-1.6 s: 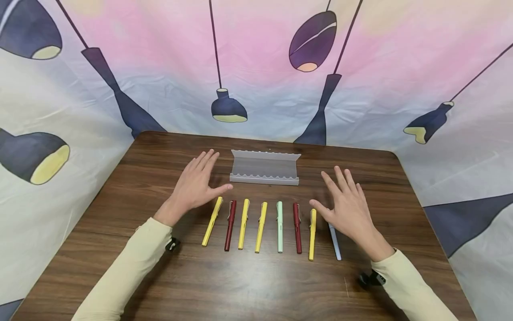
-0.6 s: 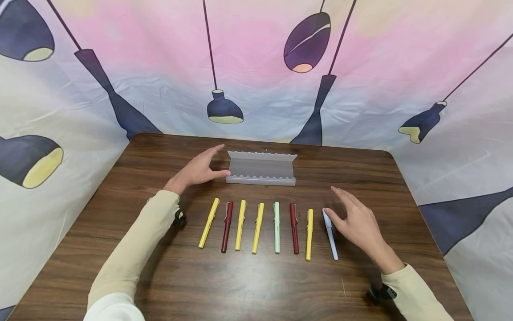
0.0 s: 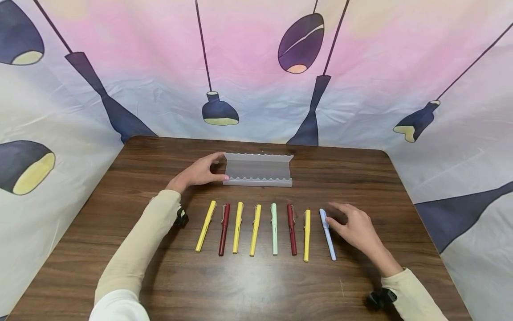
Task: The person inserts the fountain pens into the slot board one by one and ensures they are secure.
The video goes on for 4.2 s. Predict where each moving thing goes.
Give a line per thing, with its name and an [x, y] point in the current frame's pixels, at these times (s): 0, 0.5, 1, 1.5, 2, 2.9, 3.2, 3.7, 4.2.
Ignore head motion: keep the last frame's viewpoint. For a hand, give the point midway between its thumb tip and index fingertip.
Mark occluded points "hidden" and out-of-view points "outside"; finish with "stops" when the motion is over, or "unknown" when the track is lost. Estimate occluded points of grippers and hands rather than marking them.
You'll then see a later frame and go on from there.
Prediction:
light blue fountain pen: [328, 235] [328, 235] [328, 235] [329, 235] [328, 235] [333, 234] [334, 233] [336, 228] [335, 212]
right hand: [322, 212] [321, 213] [318, 212] [313, 213] [313, 216] [317, 215] [318, 214] [320, 209] [320, 194]

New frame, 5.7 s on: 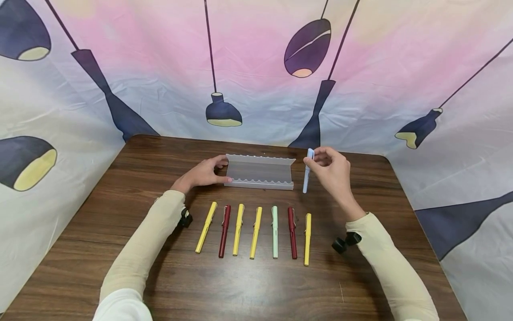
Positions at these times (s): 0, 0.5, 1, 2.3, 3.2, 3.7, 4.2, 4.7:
light blue fountain pen: [308, 171] [300, 163] [295, 163] [291, 168] stops
right hand: [303, 156] [297, 148] [291, 149] [286, 153] [287, 151] [292, 152] [296, 167] [299, 190]

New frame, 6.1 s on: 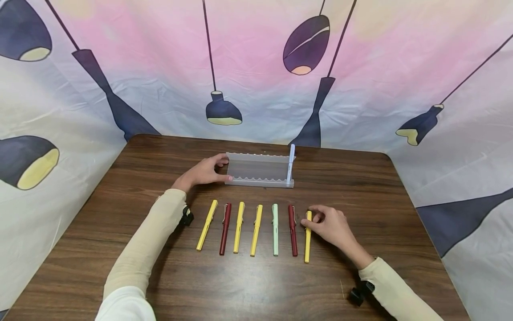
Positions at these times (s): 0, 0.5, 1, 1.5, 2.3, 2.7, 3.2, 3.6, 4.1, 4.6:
yellow fountain pen: [308, 236] [308, 237] [311, 237] [315, 235] [315, 219] [311, 206] [303, 184] [295, 169] [291, 162] [287, 161]
right hand: [300, 217] [298, 218] [301, 217] [304, 214] [306, 197] [305, 185] [300, 167] [292, 153] [288, 148] [284, 147]

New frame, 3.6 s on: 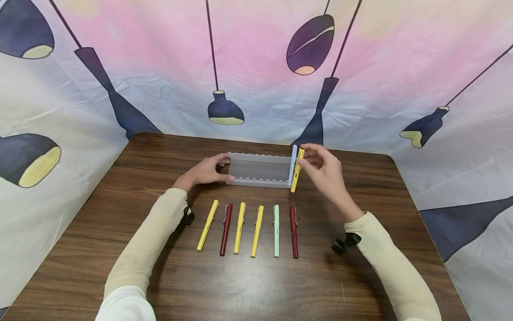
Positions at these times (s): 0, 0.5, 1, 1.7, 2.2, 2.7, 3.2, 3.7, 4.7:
yellow fountain pen: [297, 170] [293, 163] [289, 162] stops
right hand: [294, 154] [291, 149] [286, 147] [283, 151] [282, 150] [281, 148] [283, 147] [289, 157] [288, 196]

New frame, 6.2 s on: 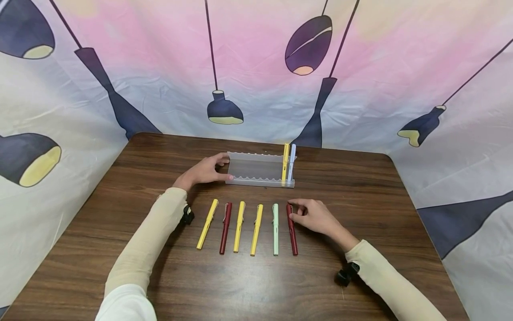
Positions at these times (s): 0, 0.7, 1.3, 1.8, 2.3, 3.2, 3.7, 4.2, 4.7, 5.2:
dark red fountain pen: [292, 229] [289, 230] [299, 231] [299, 229] [301, 228] [299, 210] [294, 198] [290, 186] [287, 175] [287, 171]
right hand: [283, 210] [282, 212] [284, 212] [283, 210] [286, 207] [287, 188] [285, 177] [285, 166] [283, 156] [282, 151]

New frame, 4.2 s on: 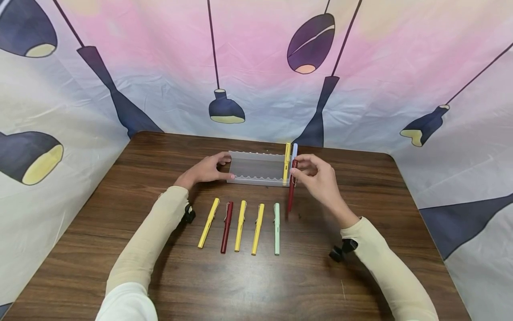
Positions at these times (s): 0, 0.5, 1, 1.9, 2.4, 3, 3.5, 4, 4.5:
dark red fountain pen: [292, 185] [289, 174] [289, 170] [289, 166] [286, 160] [282, 159] [281, 162] stops
right hand: [286, 166] [285, 155] [283, 151] [283, 147] [282, 142] [276, 142] [275, 147] stops

